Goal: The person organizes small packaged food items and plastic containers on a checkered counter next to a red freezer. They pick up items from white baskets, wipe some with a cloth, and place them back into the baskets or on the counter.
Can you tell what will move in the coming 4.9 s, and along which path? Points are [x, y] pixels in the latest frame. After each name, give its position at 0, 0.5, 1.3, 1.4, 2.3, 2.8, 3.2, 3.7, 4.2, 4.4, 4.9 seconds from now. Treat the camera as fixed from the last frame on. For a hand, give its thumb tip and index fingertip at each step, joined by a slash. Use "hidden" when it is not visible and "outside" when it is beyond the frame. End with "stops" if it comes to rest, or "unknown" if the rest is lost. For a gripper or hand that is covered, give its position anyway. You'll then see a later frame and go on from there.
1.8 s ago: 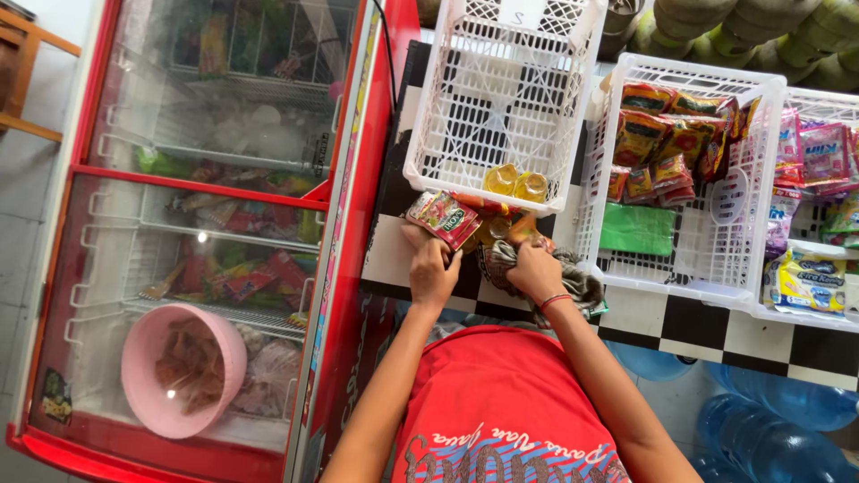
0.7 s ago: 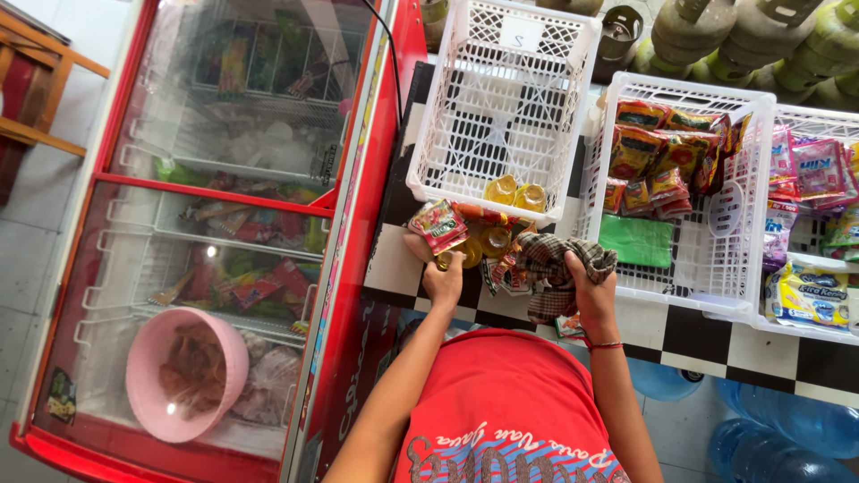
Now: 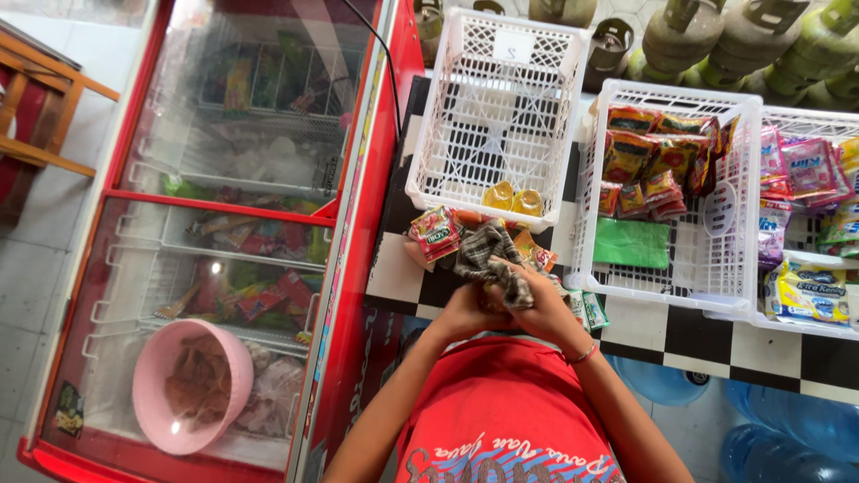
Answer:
checkered cloth: [491, 263] [504, 260] [523, 264] [523, 274] [561, 278] [544, 268] [572, 276] [514, 269] [509, 282] [492, 275] [497, 287]
yellow plastic cup: hidden hidden [494, 250] [493, 248] [522, 273] [503, 289] [519, 289] [490, 283] [468, 302] [456, 299] [473, 268]
left hand: [513, 320]/[507, 296] [507, 290]/[509, 285] [513, 287]/[519, 249] [506, 283]/[510, 246] [495, 264]/[501, 240] [506, 273]/[508, 268] [524, 286]/[517, 270] [510, 292]/[489, 253] [489, 306]/[479, 265] [485, 298]/[463, 255] [472, 288]/[439, 249]
right hand: [497, 290]/[496, 264] [513, 270]/[516, 273] [524, 283]/[522, 259] [524, 291]/[520, 264] [564, 261]/[549, 247] [521, 290]/[524, 274] [580, 268]/[578, 258] [513, 276]/[501, 273] [500, 299]/[491, 276] [495, 299]/[488, 286] [531, 251]/[491, 259]

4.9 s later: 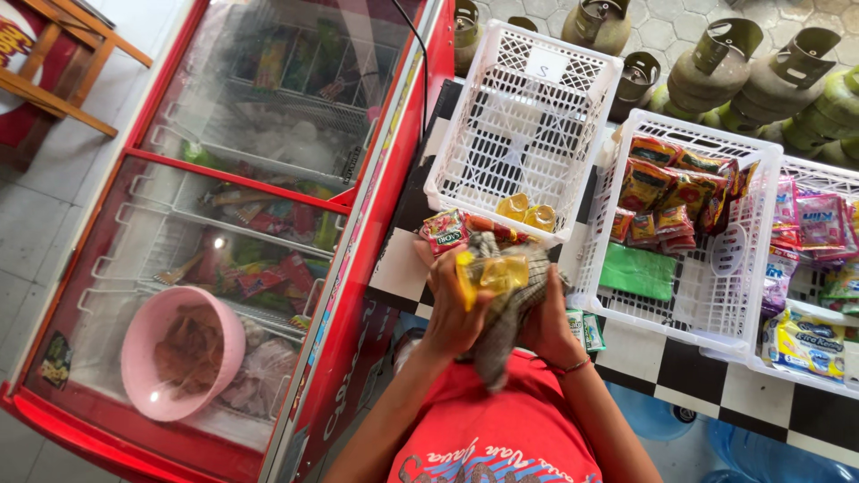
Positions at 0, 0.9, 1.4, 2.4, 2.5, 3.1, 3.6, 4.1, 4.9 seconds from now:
checkered cloth: [510, 298] [599, 265] [622, 247] [626, 244] [626, 248] [635, 272] [466, 286] [403, 327] [465, 346]
yellow plastic cup: [491, 275] [466, 269] [496, 173] [481, 206] stops
yellow plastic cup: [507, 253] [507, 253] [507, 253] [511, 254] [511, 257] [498, 263] [466, 341] [389, 363] [445, 395]
left hand: [489, 295]/[461, 251] [485, 264]/[476, 255] [511, 176]/[494, 154] [521, 264]/[503, 244] [523, 264]/[502, 252] [504, 279]/[491, 261] [480, 359]/[471, 319] [408, 366]/[406, 343] [447, 413]/[446, 379]
right hand: [549, 268]/[507, 270] [603, 266]/[611, 248] [624, 251]/[626, 235] [634, 245]/[632, 231] [631, 251]/[628, 237] [665, 291]/[656, 264] [467, 326]/[465, 316] [403, 360]/[409, 365] [469, 367]/[464, 368]

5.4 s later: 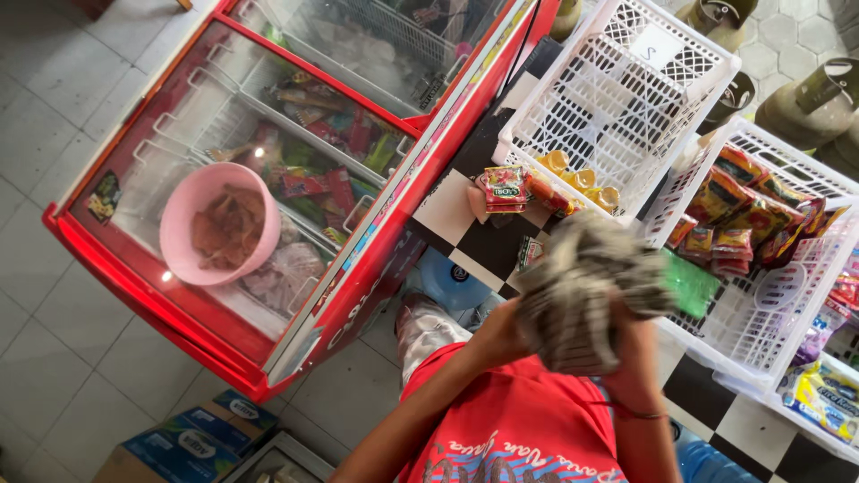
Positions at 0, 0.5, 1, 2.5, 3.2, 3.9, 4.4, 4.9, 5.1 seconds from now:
checkered cloth: [588, 293] [544, 328] [563, 323] [595, 279] [648, 295] [641, 291] [688, 290] [726, 284] [704, 271]
yellow plastic cup: hidden hidden hidden [574, 306] [615, 292] [598, 323] [583, 309] [548, 194] [565, 130]
left hand: [554, 344]/[544, 315] [567, 359]/[555, 316] [578, 376]/[571, 311] [597, 310]/[589, 289] [609, 310]/[597, 271] [590, 302]/[600, 294] [566, 291]/[595, 312] [568, 190]/[565, 175] [583, 133]/[571, 107]
right hand: [615, 297]/[609, 273] [575, 348]/[561, 304] [577, 330]/[581, 307] [612, 311]/[615, 293] [631, 312]/[612, 314] [651, 326]/[637, 293] [659, 305]/[682, 298] [708, 285]/[729, 277] [685, 274]/[703, 265]

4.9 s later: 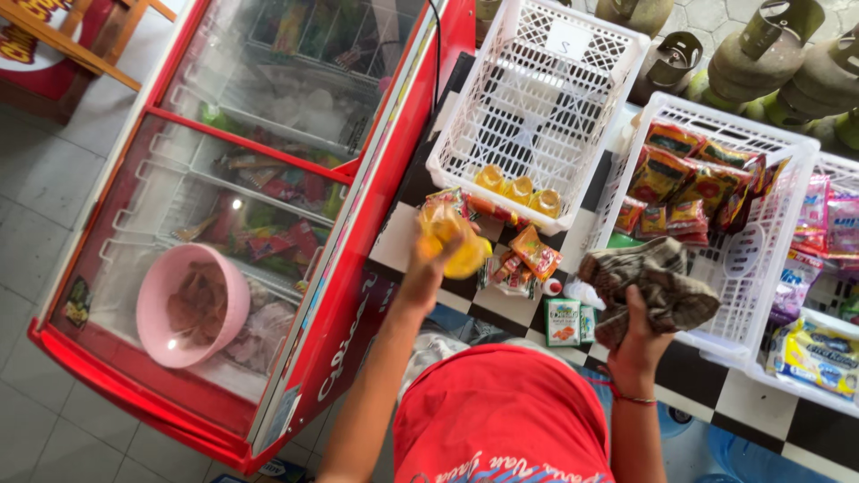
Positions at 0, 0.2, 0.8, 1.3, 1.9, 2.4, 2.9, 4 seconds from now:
checkered cloth: [650, 287] [630, 276] [629, 246] [647, 251] [651, 293] [565, 308] [554, 320] [502, 271]
yellow plastic cup: [452, 243] [461, 175] [460, 165] [460, 157] stops
red-orange seasoning packets: [494, 211] [494, 211] [494, 211] [494, 211] [494, 211] [494, 211] [490, 216] [487, 243]
stack of red sachets: [446, 207] [446, 207] [446, 207] [446, 207] [446, 207] [425, 202] [410, 194] [410, 194]
small orange sachets: [534, 252] [534, 252] [534, 252] [534, 252] [554, 257] stops
left hand: [464, 238]/[466, 220] [478, 174]/[459, 153] [474, 161]/[473, 157] [510, 255]/[499, 225] [503, 249]/[503, 237] [469, 239]/[462, 225] [499, 215]/[499, 227] [485, 285]/[496, 253]
right hand: [632, 292]/[652, 279] [613, 284]/[629, 270] [611, 256]/[625, 243] [633, 258]/[646, 245] [638, 301]/[651, 288] [551, 322]/[557, 315] [538, 346]/[545, 337] [495, 321]/[507, 278]

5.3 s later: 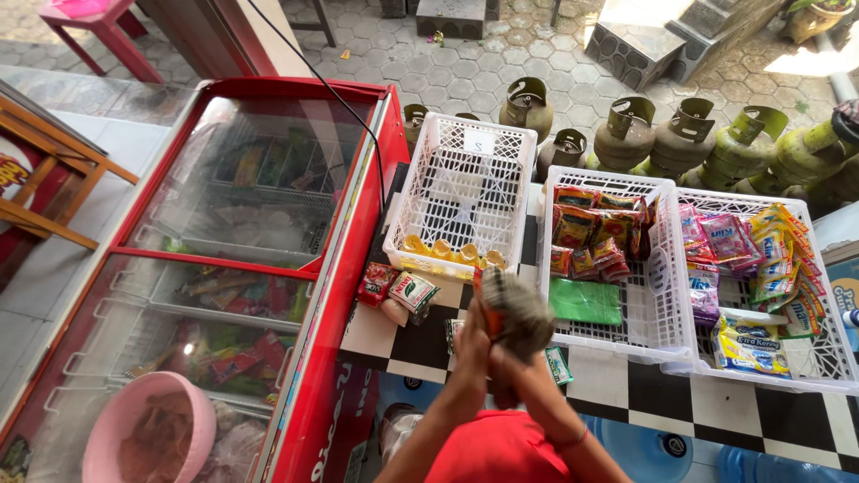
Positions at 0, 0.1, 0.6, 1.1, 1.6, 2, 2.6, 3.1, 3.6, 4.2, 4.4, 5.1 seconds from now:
checkered cloth: [518, 319] [535, 305] [555, 296] [510, 305] [501, 308] [521, 311] [540, 307] [550, 291] [550, 324] [476, 326] [456, 339] [460, 329]
red-orange seasoning packets: [486, 302] [503, 316] [475, 336] [478, 305] [494, 331] [508, 354] [531, 358] [524, 345] [496, 318] [446, 340] [413, 322] [380, 335]
left hand: [475, 328]/[475, 292] [485, 337]/[475, 303] [466, 336]/[481, 325] [472, 314]/[504, 295] [477, 320]/[508, 310] [522, 356]/[518, 346] [533, 369]/[522, 328] [522, 356]/[496, 320] [497, 333]/[474, 309] [451, 331]/[466, 320] [400, 325]/[422, 306] [321, 330]/[344, 308]
right hand: [498, 355]/[498, 339] [512, 342]/[511, 346] [549, 317]/[550, 308] [502, 342]/[500, 351] [495, 350]/[496, 324] [543, 325]/[529, 300] [564, 346]/[527, 334] [562, 334]/[524, 325] [525, 349]/[523, 338] [466, 377]/[463, 352] [455, 385]/[449, 378] [463, 356]/[460, 346]

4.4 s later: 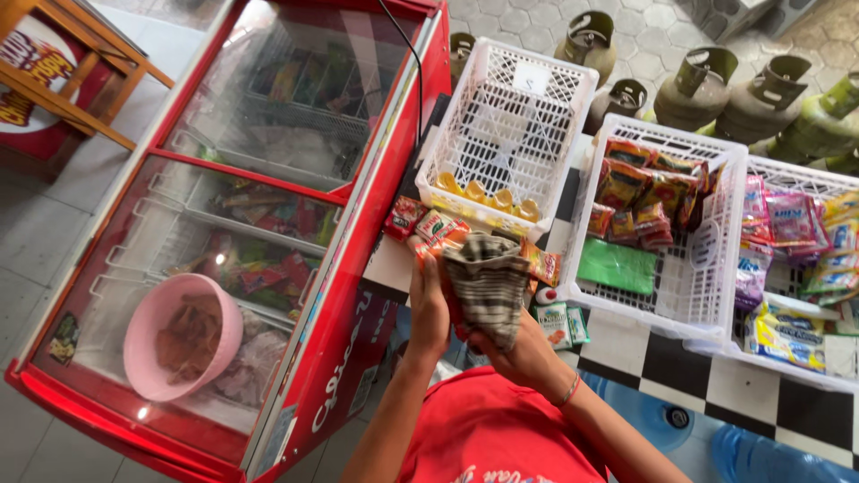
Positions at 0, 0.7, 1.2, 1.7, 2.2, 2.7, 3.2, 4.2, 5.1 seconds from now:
checkered cloth: [486, 286] [488, 278] [486, 252] [486, 252] [486, 252] [486, 252] [486, 252] [458, 281] [561, 386]
red-orange seasoning packets: [443, 262] [407, 272] [454, 269] [518, 172] [513, 111] [503, 106] [508, 96] stops
left hand: [432, 261]/[457, 247] [352, 253]/[377, 236] [441, 226]/[445, 228] [513, 148]/[501, 147] [521, 122]/[502, 109] [524, 115]/[508, 112] [463, 198]/[466, 194] [414, 315]/[415, 312] [497, 309]/[509, 278]
right hand: [478, 330]/[473, 322] [488, 304]/[486, 294] [505, 273]/[497, 250] [545, 147]/[548, 126] [527, 87]/[526, 68] [520, 85]/[523, 69] [514, 80]/[532, 72] [468, 304]/[465, 280] [578, 394]/[581, 373]

